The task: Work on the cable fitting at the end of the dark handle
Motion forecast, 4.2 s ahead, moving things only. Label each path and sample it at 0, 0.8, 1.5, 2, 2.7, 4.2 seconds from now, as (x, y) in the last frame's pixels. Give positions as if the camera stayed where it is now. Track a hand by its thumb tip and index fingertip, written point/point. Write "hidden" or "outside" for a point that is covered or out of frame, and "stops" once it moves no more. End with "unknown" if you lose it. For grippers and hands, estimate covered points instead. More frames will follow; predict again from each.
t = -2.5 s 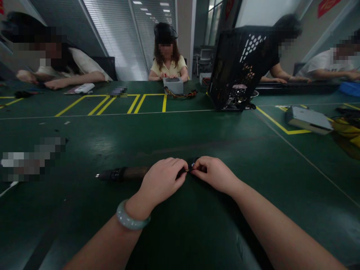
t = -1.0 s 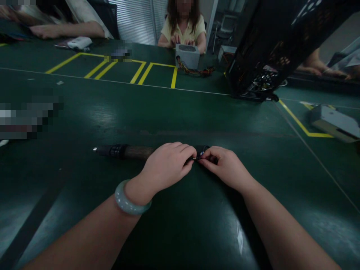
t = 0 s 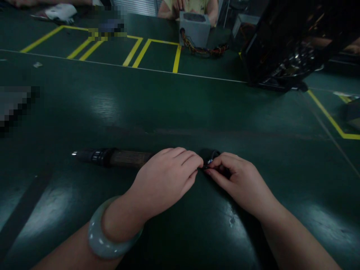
left hand: (197, 172)/(201, 167) (197, 176)/(200, 170) (200, 182)/(200, 173) (200, 179)/(198, 172) stops

